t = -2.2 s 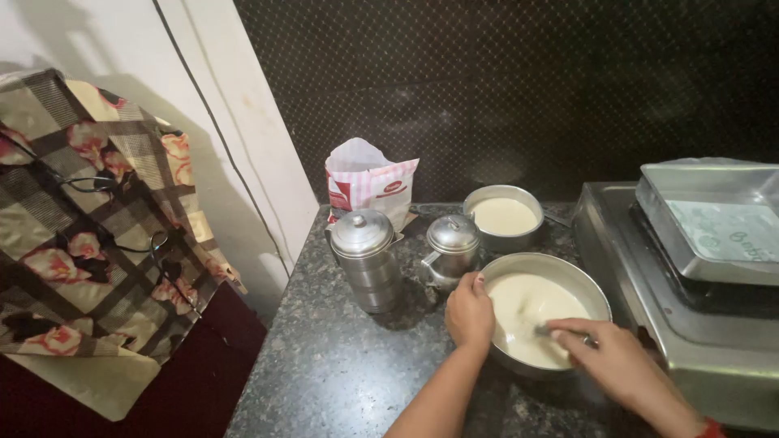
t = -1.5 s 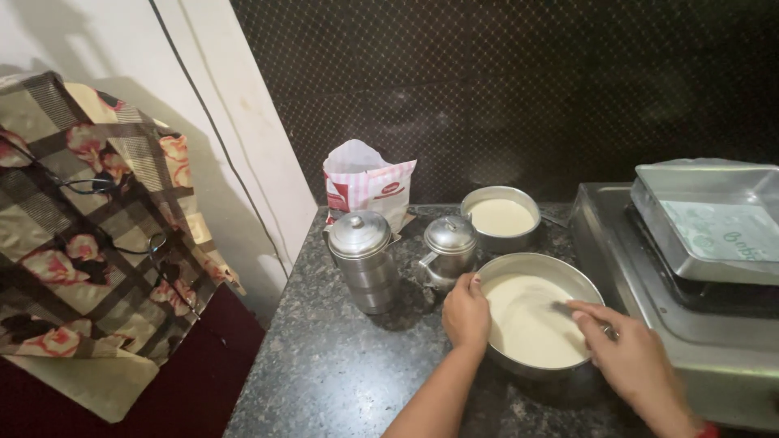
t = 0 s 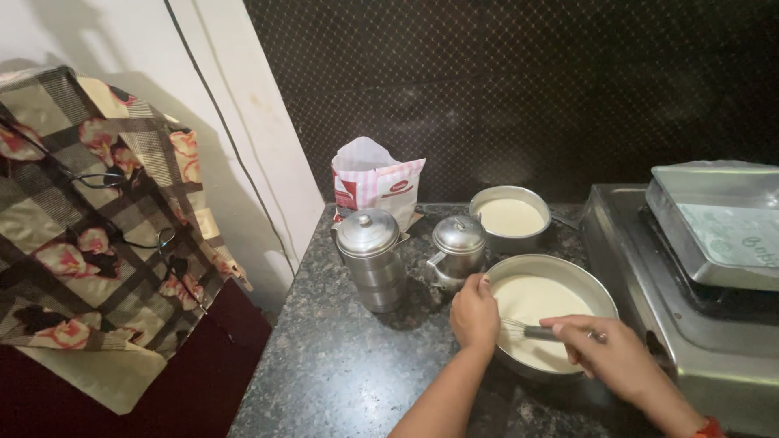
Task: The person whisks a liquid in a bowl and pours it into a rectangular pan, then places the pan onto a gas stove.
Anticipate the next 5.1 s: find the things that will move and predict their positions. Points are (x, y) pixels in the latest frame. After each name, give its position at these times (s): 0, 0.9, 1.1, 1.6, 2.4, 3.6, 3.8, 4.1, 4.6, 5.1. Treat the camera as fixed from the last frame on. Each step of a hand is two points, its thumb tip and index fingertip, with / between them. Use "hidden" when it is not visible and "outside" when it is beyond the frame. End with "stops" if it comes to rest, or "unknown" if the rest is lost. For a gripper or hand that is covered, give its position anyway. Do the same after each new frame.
metal wire whisk: (538, 332) (525, 314) (524, 313) (529, 322) (522, 334) (532, 334) (548, 349) (543, 353) (571, 324) (584, 334)
right hand: (555, 328)/(544, 327) (542, 317)/(532, 301) (519, 312)/(518, 307) (560, 331)/(546, 316) (533, 341)/(524, 329) (547, 341)/(542, 330) (561, 358)/(555, 343) (557, 362)/(550, 348) (563, 331)/(580, 328) (594, 333)/(594, 332)

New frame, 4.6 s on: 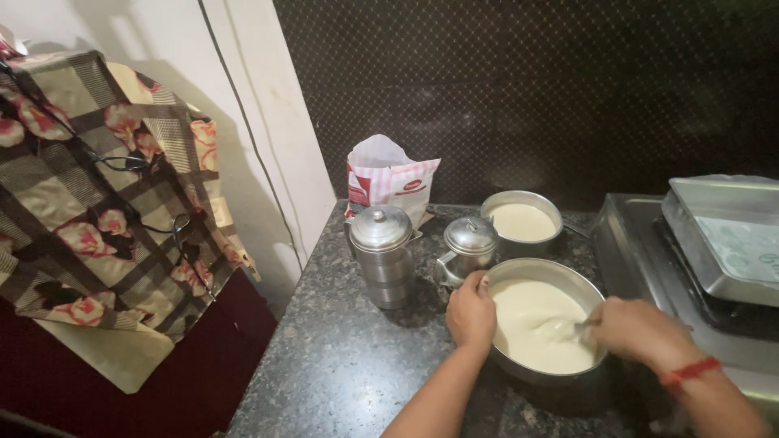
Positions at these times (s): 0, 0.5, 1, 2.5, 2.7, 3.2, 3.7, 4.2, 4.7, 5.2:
metal wire whisk: (581, 330) (595, 339) (588, 343) (581, 325) (518, 320) (518, 319) (521, 321) (517, 321) (532, 336) (543, 344)
right hand: (572, 337)/(589, 334) (605, 340)/(606, 338) (594, 342)/(607, 338) (587, 303)/(589, 301) (536, 332)/(523, 328) (535, 333)/(524, 323) (541, 338)/(532, 334) (529, 337)/(525, 329) (552, 344)/(543, 338) (563, 349)/(551, 346)

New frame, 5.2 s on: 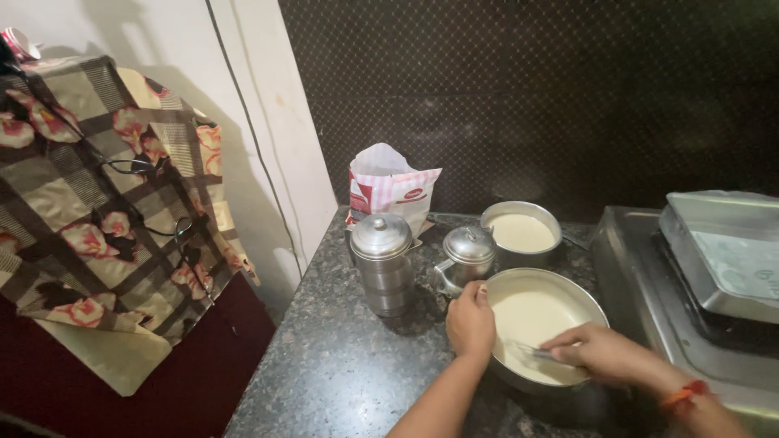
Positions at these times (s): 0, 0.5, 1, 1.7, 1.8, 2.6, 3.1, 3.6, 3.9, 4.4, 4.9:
metal wire whisk: (543, 354) (560, 301) (577, 298) (543, 321) (542, 353) (537, 299) (528, 323) (534, 344) (548, 297) (540, 294) (547, 334)
right hand: (562, 360)/(551, 356) (584, 308)/(563, 302) (604, 304)/(586, 295) (556, 324)/(550, 313) (556, 348)/(547, 338) (551, 310)/(545, 306) (541, 324)/(532, 317) (547, 339)/(538, 335) (557, 308)/(560, 301) (547, 303)/(550, 292) (556, 313)/(552, 314)

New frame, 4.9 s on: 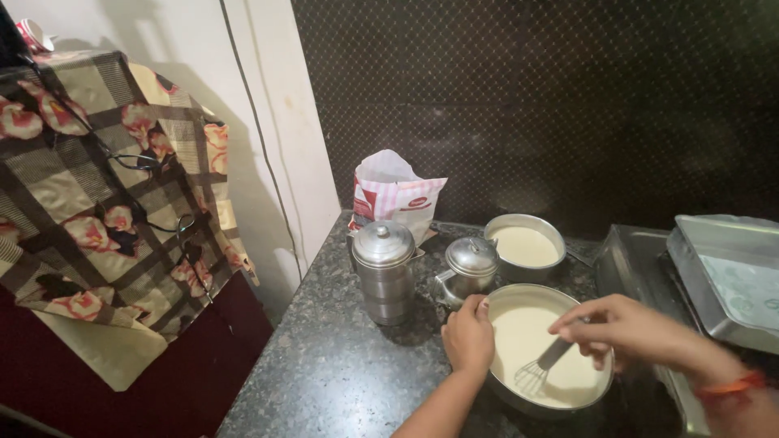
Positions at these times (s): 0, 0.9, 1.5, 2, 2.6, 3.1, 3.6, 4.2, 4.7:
metal wire whisk: (551, 355) (587, 365) (584, 327) (577, 326) (563, 347) (580, 363) stops
left hand: (485, 303)/(485, 300) (486, 305)/(487, 304) (487, 304)/(488, 302) (488, 303)/(487, 301) (492, 305)/(492, 291) (494, 304)/(493, 289) (498, 306)/(496, 291) stops
right hand: (561, 335)/(557, 335) (570, 346)/(576, 359) (578, 316)/(598, 330) (566, 326)/(585, 344) (550, 309)/(560, 316) (570, 330)/(571, 342) stops

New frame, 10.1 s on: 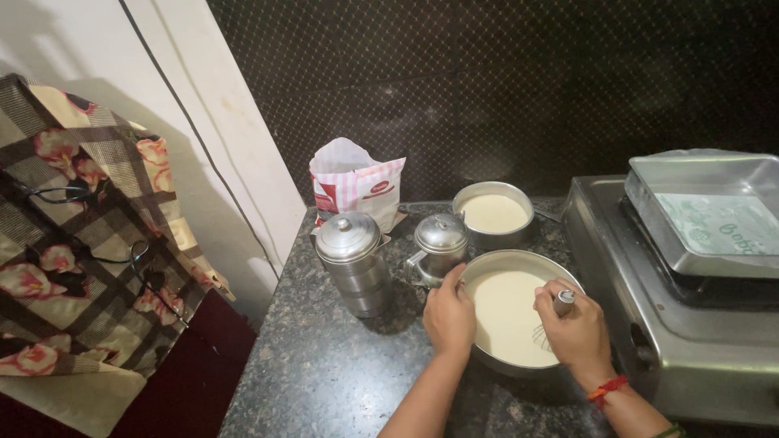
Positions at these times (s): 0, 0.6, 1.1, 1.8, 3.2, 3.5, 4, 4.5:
metal wire whisk: (554, 319) (556, 297) (509, 301) (522, 305) (528, 273) (524, 305) (512, 306) (514, 304)
right hand: (541, 290)/(544, 300) (547, 269)/(562, 285) (495, 294)/(498, 302) (510, 305)/(514, 313) (523, 276)/(537, 281) (514, 299)/(514, 311) (500, 300)/(500, 310) (500, 295)/(498, 301)

